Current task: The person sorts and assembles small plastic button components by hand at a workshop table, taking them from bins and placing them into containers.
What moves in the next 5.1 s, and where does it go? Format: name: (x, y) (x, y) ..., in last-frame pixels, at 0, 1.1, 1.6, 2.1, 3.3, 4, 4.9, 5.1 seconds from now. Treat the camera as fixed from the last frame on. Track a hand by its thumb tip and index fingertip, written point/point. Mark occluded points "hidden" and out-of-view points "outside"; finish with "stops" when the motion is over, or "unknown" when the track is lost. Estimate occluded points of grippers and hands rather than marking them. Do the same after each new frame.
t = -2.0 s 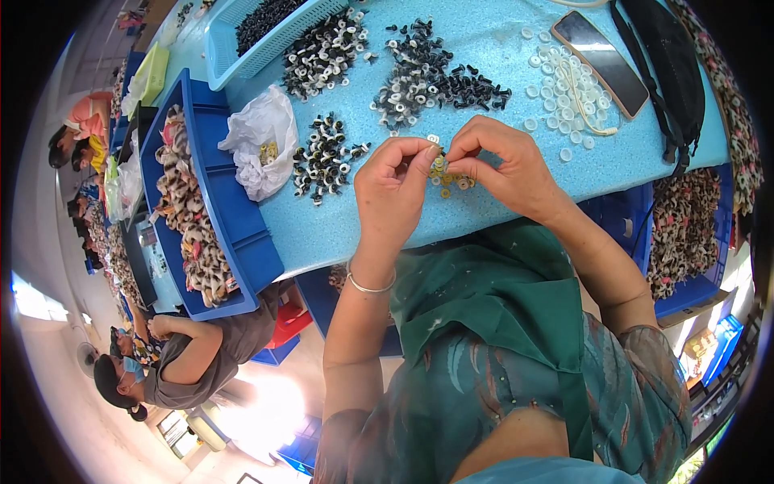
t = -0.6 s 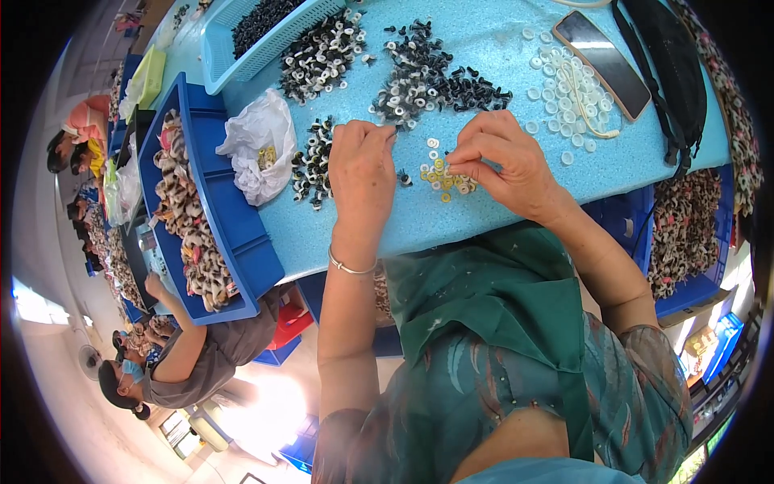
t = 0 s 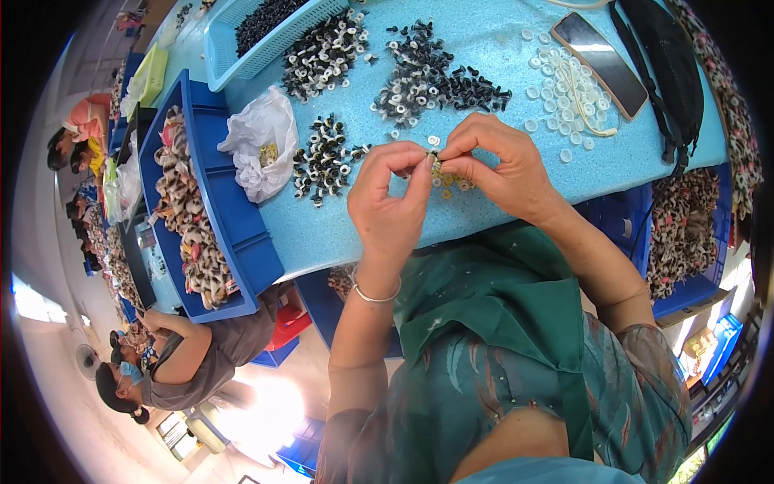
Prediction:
black plastic stud: hidden hidden (463, 149) (463, 149) (448, 159) (452, 161) (441, 170) (443, 180)
left hand: (429, 159)/(424, 157) (382, 177)/(387, 164) (424, 143)/(424, 138) (433, 142)/(427, 139) (439, 158)/(438, 151) (441, 164)/(434, 156) (419, 165)/(427, 168) (426, 174)/(433, 181)
right hand: (448, 168)/(451, 158) (470, 126)/(469, 119) (472, 151)/(472, 144) (472, 155)/(472, 146) (464, 167)/(463, 162) (462, 162)/(457, 153) (456, 187)/(451, 181) (458, 191)/(454, 185)

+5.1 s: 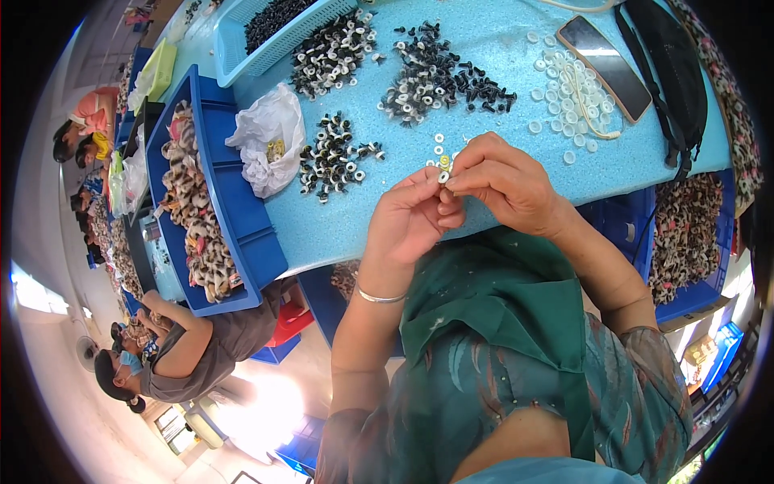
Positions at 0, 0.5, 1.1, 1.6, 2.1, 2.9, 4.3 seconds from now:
black plastic stud: hidden hidden hidden (445, 117) (442, 135) (452, 172) (457, 171)
left hand: (430, 173)/(437, 180) (446, 186)/(435, 165) (375, 167)/(378, 151) (435, 142)/(433, 135) (433, 141)/(429, 135) (443, 172)/(445, 166) (434, 162)/(440, 173)
right hand: (461, 190)/(457, 183) (460, 184)/(448, 170) (479, 120)/(481, 113) (477, 134)/(473, 125) (456, 141)/(455, 134) (459, 177)/(452, 160) (461, 179)/(461, 168)

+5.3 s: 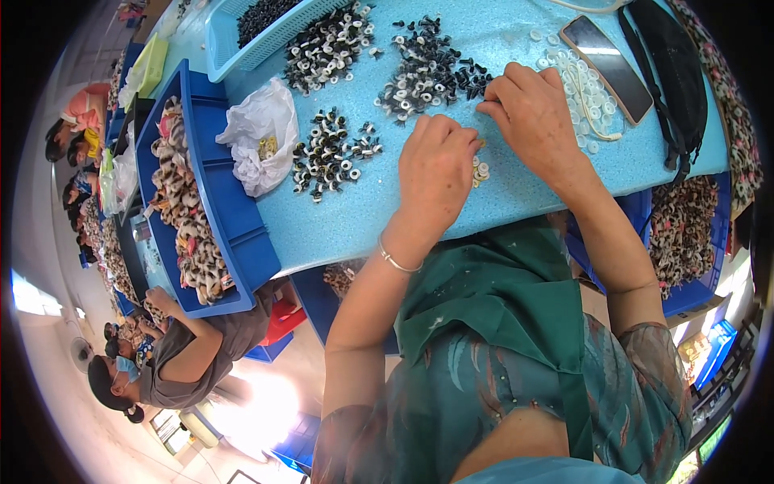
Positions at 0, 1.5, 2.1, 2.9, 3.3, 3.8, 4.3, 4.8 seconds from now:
black plastic stud: hidden (479, 135) (479, 132) (467, 136) (460, 136) (465, 143) (439, 142) hidden
left hand: (471, 145)/(472, 139) (462, 134)/(460, 130) (435, 125)/(436, 115) (438, 125)/(438, 115) (451, 142)/(447, 134) (454, 149)/(453, 145) (437, 152)/(429, 141) (423, 152)/(427, 143)
right hand: (486, 107)/(495, 100) (492, 144)/(489, 133) (490, 140)/(489, 130) (479, 143)/(478, 133) (474, 144)/(473, 134) (476, 145)/(472, 132) (469, 141)/(463, 127) (473, 126)/(475, 118)

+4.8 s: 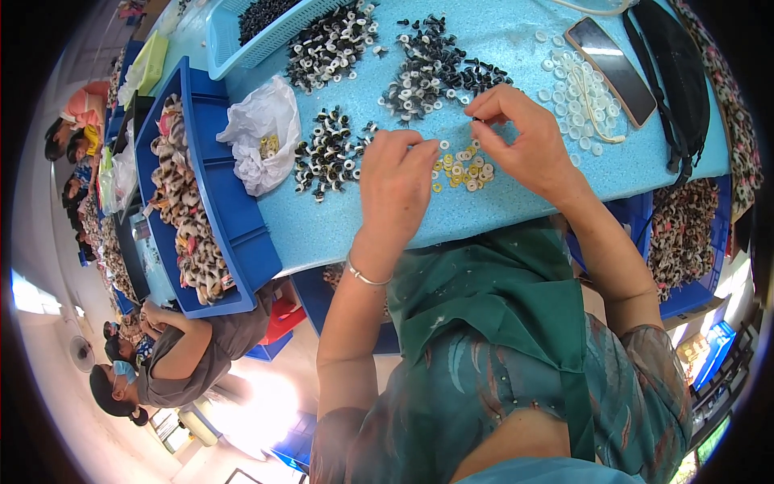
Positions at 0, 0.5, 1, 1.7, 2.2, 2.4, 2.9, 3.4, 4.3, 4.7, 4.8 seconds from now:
black plastic stud: (475, 119) (463, 156) (469, 168) (494, 137) (474, 150) (472, 157) (467, 178) (401, 140) hidden hidden hidden
clear plastic button cap: hidden hidden hidden hidden (468, 146) (468, 153) (466, 172) hidden hidden hidden hidden
left hand: (426, 152)/(430, 143) (441, 154)/(440, 149) (458, 168)/(455, 157) (452, 110)/(459, 101) (448, 138)/(454, 142) (448, 148)/(455, 159) (455, 168)/(459, 171) (406, 150)/(402, 145) (461, 140)/(458, 140) (460, 145)/(458, 142) (469, 148)/(467, 145)
right hand: (476, 127)/(479, 118) (472, 159)/(473, 149) (475, 179)/(468, 161) (497, 151)/(503, 138) (482, 164)/(489, 155) (481, 171)/(486, 162) (475, 188)/(483, 173) (505, 126)/(502, 112) (491, 160)/(493, 144) (491, 154)/(493, 137) (500, 148)/(502, 134)

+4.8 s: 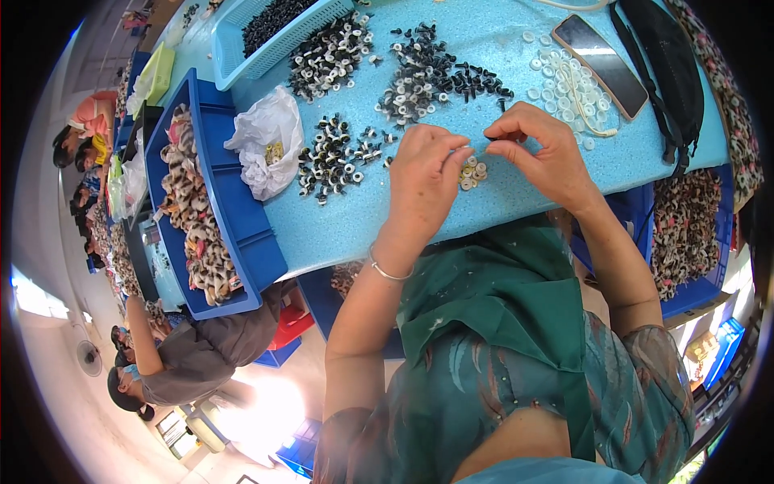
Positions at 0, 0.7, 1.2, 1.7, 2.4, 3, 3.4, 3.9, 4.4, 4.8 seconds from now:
black plastic stud: (489, 138) (507, 139) (481, 158) (476, 159) (485, 159) (486, 137) (468, 157) (465, 183) (453, 174) hidden
clear plastic button cap: hidden hidden hidden hidden hidden hidden (463, 152) (465, 178) (453, 169) hidden
left hand: (464, 150)/(461, 147) (481, 144)/(477, 138) (457, 147)/(465, 146) (463, 158)/(464, 150) (474, 153)/(473, 156) (448, 118)/(447, 108) (447, 141)/(457, 146) (450, 167)/(453, 181) (440, 162)/(447, 172) (390, 138)/(390, 129)
right hand: (493, 148)/(494, 134) (512, 149)/(510, 134) (487, 168)/(477, 147) (484, 167)/(473, 150) (488, 165)/(494, 153) (490, 150)/(495, 139) (473, 171)/(481, 160) (473, 192)/(477, 180) (460, 187)/(460, 174) (486, 105)/(478, 90)

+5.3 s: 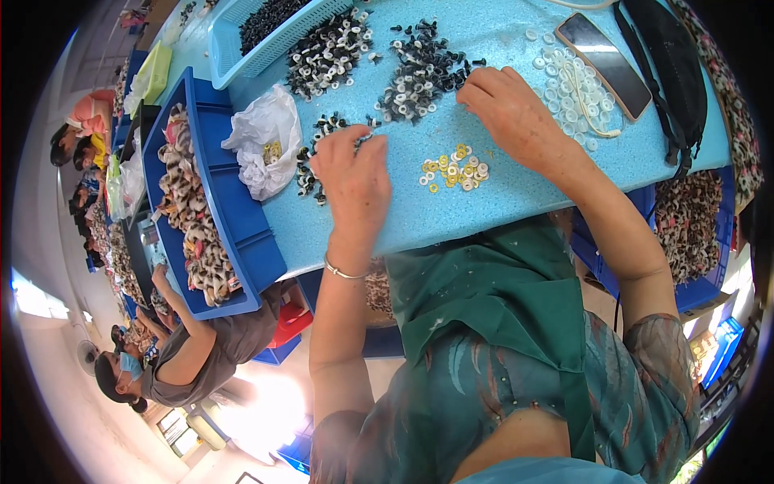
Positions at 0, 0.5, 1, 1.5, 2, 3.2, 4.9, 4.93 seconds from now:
black plastic stud: hidden hidden (469, 165) (475, 147) (477, 137) (443, 151) hidden hidden
left hand: (386, 148)/(388, 139) (455, 157)/(458, 150) (457, 156)/(458, 151) (464, 151)/(463, 149) (376, 125)/(375, 122) (432, 148)/(432, 137) (430, 125)/(432, 116) (431, 120)/(432, 111)
right hand: (479, 108)/(473, 100) (491, 139)/(488, 128) (475, 170)/(477, 163) (479, 159)/(479, 143) (480, 151)/(487, 140) (454, 163)/(458, 152) (478, 138)/(479, 130) (478, 140)/(479, 132)

